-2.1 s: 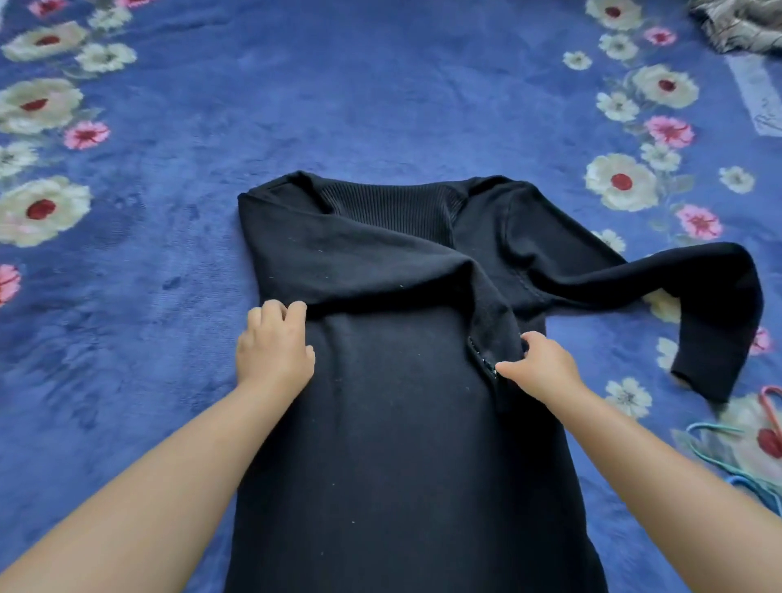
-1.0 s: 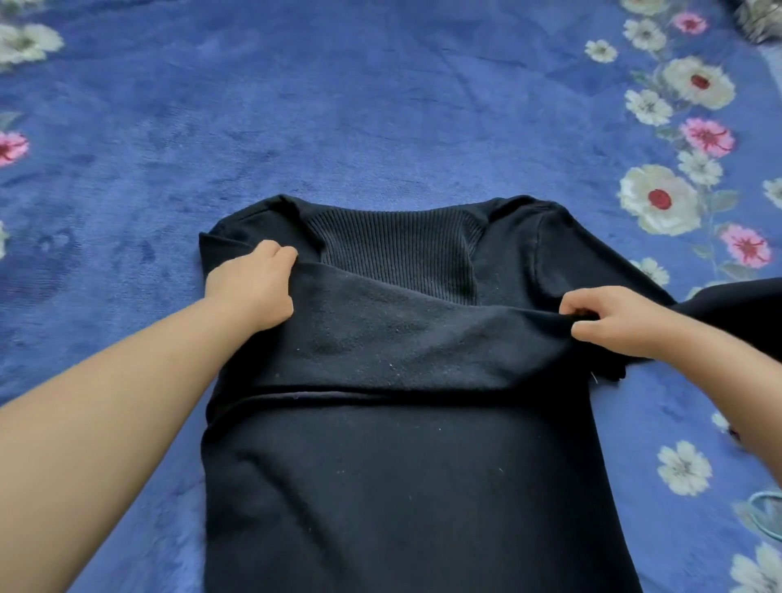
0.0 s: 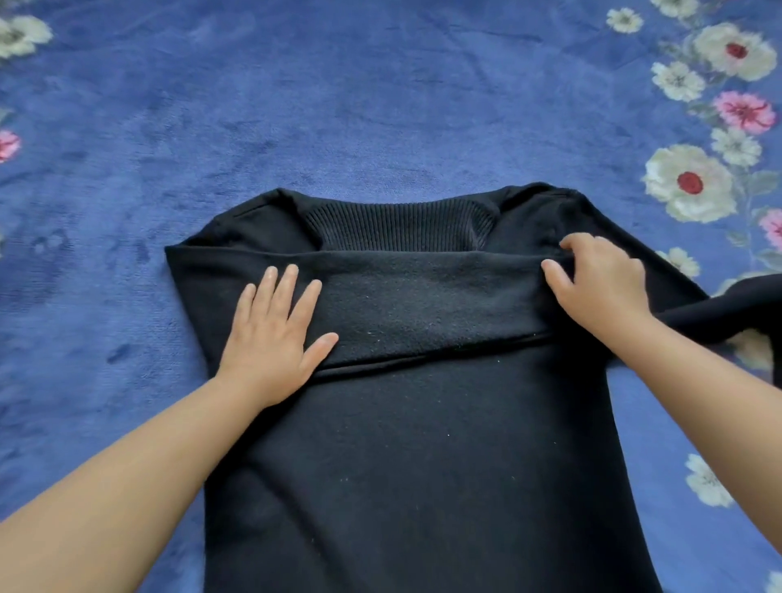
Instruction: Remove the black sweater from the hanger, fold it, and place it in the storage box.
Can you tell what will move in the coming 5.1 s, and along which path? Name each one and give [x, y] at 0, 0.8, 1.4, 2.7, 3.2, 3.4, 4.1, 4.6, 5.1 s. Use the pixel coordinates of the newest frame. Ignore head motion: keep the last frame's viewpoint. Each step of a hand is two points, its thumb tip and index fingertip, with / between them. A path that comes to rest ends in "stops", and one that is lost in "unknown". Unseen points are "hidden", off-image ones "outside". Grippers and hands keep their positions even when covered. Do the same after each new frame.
black sweater: [415, 410] [415, 415] [433, 419] [413, 411] [412, 413] [413, 415] [413, 410] [421, 404] [417, 399]
left hand: [335, 332]/[311, 276] [433, 355]/[439, 309] [331, 215]/[352, 243] [292, 352]/[258, 305] [224, 326]/[262, 287] [226, 341]/[262, 278] [236, 304]/[237, 299] [319, 297]/[288, 255] [319, 294]/[286, 254]
right hand: [548, 258]/[567, 239] outside/[773, 279] [531, 375]/[529, 313] [560, 292]/[549, 273] [566, 278]/[570, 236] [513, 310]/[525, 265] [506, 289]/[516, 242] [512, 284]/[536, 240] [503, 278]/[528, 240]

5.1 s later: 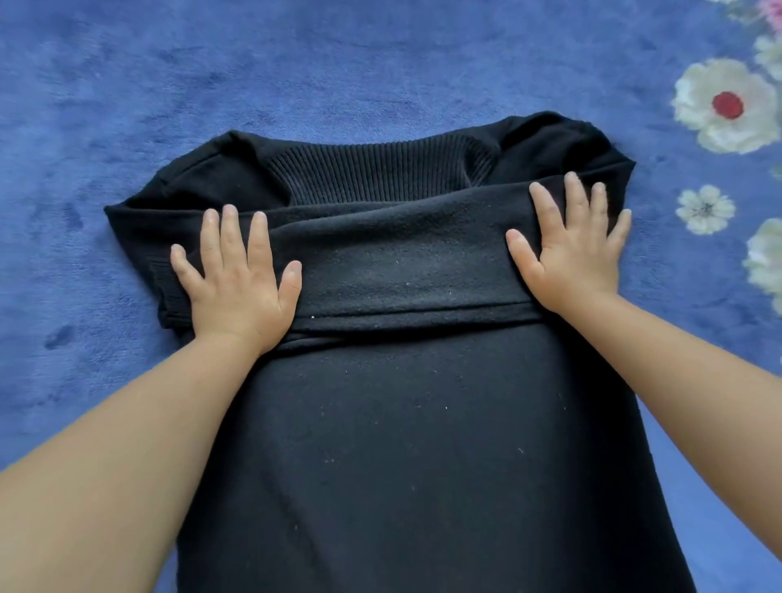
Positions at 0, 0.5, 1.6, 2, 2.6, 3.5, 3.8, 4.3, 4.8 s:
black sweater: [409, 373] [427, 449] [434, 562] outside outside [437, 548] [432, 506] [430, 501] [427, 500]
left hand: [290, 260]/[249, 214] [336, 448]/[301, 377] outside outside outside [99, 375]/[123, 373] [177, 301]/[174, 349] [275, 363]/[251, 337] [267, 358]/[226, 357]
right hand: [504, 232]/[533, 185] [512, 403]/[514, 348] outside outside outside outside/[735, 350] [702, 305]/[680, 308] [583, 338]/[568, 316] [584, 333]/[565, 310]

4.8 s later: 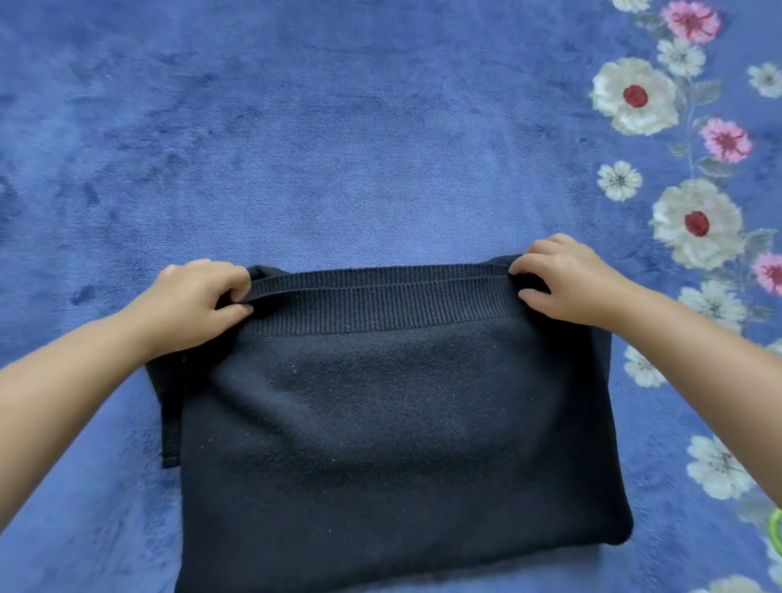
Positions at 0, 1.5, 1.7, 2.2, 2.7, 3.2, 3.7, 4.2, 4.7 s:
black sweater: [397, 422] [385, 399] [391, 400] [411, 409] [435, 405] [452, 409] [350, 425] [289, 415] [269, 417]
left hand: [261, 305]/[228, 300] [436, 354]/[413, 317] [446, 352]/[418, 304] [440, 347]/[424, 296] [547, 326]/[557, 304] [541, 278]/[553, 269] [258, 283]/[299, 271] [166, 329]/[194, 284] [202, 383]/[151, 347]
right hand: [521, 281]/[508, 266] [565, 371]/[572, 342] [565, 392]/[585, 401] [606, 494]/[576, 470] [584, 472]/[556, 457] [573, 483]/[552, 459] [361, 592]/[414, 558] [187, 560]/[196, 546] [281, 418]/[305, 359]

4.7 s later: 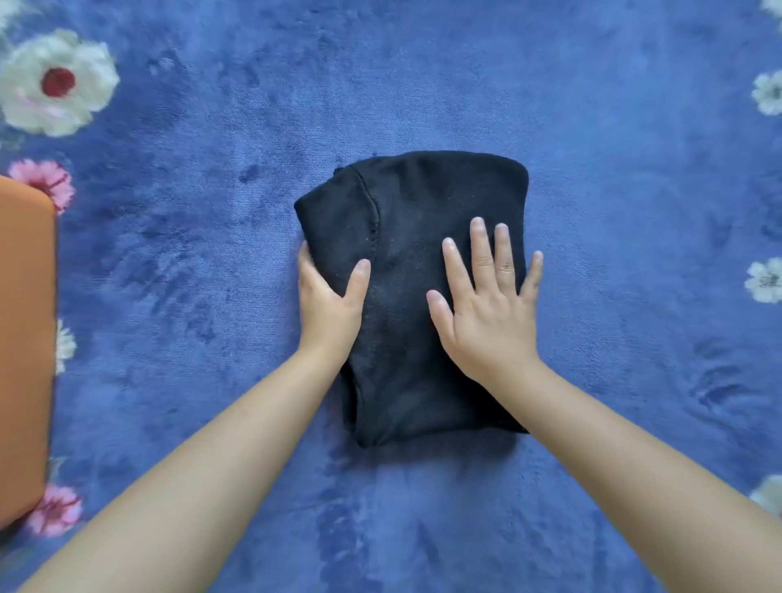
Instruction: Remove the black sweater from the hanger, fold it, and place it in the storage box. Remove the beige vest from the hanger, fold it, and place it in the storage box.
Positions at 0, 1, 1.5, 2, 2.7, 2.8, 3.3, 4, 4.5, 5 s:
black sweater: [422, 293] [395, 456] hidden hidden outside outside outside outside hidden hidden
left hand: [365, 258]/[312, 226] [328, 444]/[341, 359] outside unknown
right hand: [438, 293]/[453, 246] [472, 407]/[455, 348] [186, 486]/[123, 433] unknown

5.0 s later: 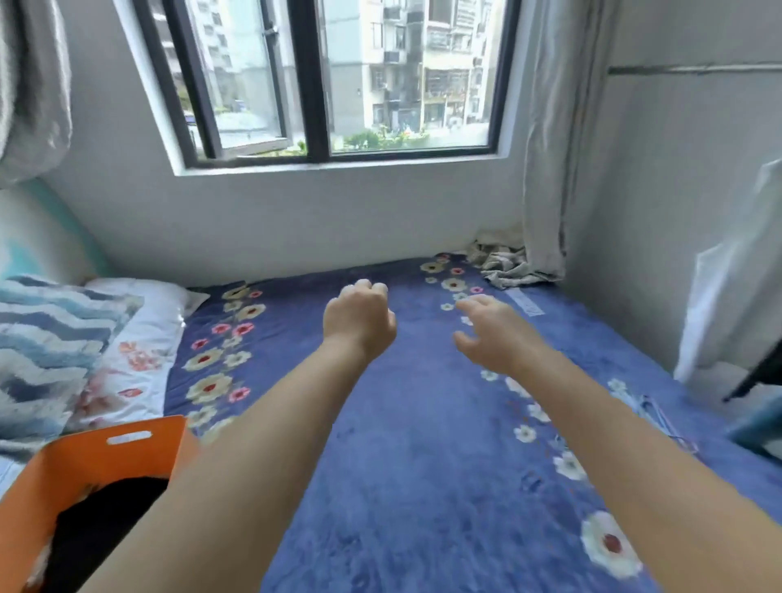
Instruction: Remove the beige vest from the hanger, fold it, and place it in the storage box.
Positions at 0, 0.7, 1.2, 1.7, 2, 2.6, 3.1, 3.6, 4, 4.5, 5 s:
beige vest with dark trim: hidden outside outside outside outside outside outside [705, 326] [665, 298] [659, 267] [632, 285]
left hand: [371, 306]/[366, 297] outside outside outside outside outside outside outside outside outside [727, 115]/[740, 127]
right hand: [443, 328]/[443, 299] outside outside outside outside outside outside outside outside outside outside

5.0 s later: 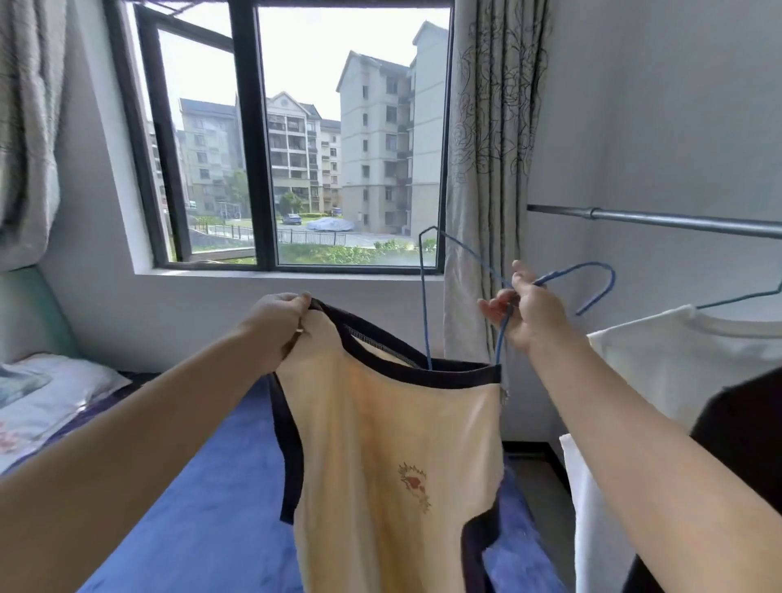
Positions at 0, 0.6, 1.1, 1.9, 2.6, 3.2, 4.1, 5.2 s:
beige vest with dark trim: [391, 471] [284, 443] [320, 563] [272, 518] [317, 485] [405, 426] outside outside
blue wire hanger: [501, 293] [486, 336] [460, 576] hidden hidden hidden hidden hidden
left hand: [309, 293]/[323, 308] [275, 267]/[284, 283] [314, 438]/[322, 454] [248, 378]/[257, 401] [251, 359]/[256, 344] [306, 261]/[296, 279] [55, 487]/[47, 511] outside
right hand: [515, 276]/[507, 272] [489, 290]/[476, 297] [436, 535]/[445, 547] [340, 520]/[332, 505] [397, 326]/[422, 352] [454, 279]/[480, 271] [215, 550]/[230, 553] [202, 558]/[190, 561]

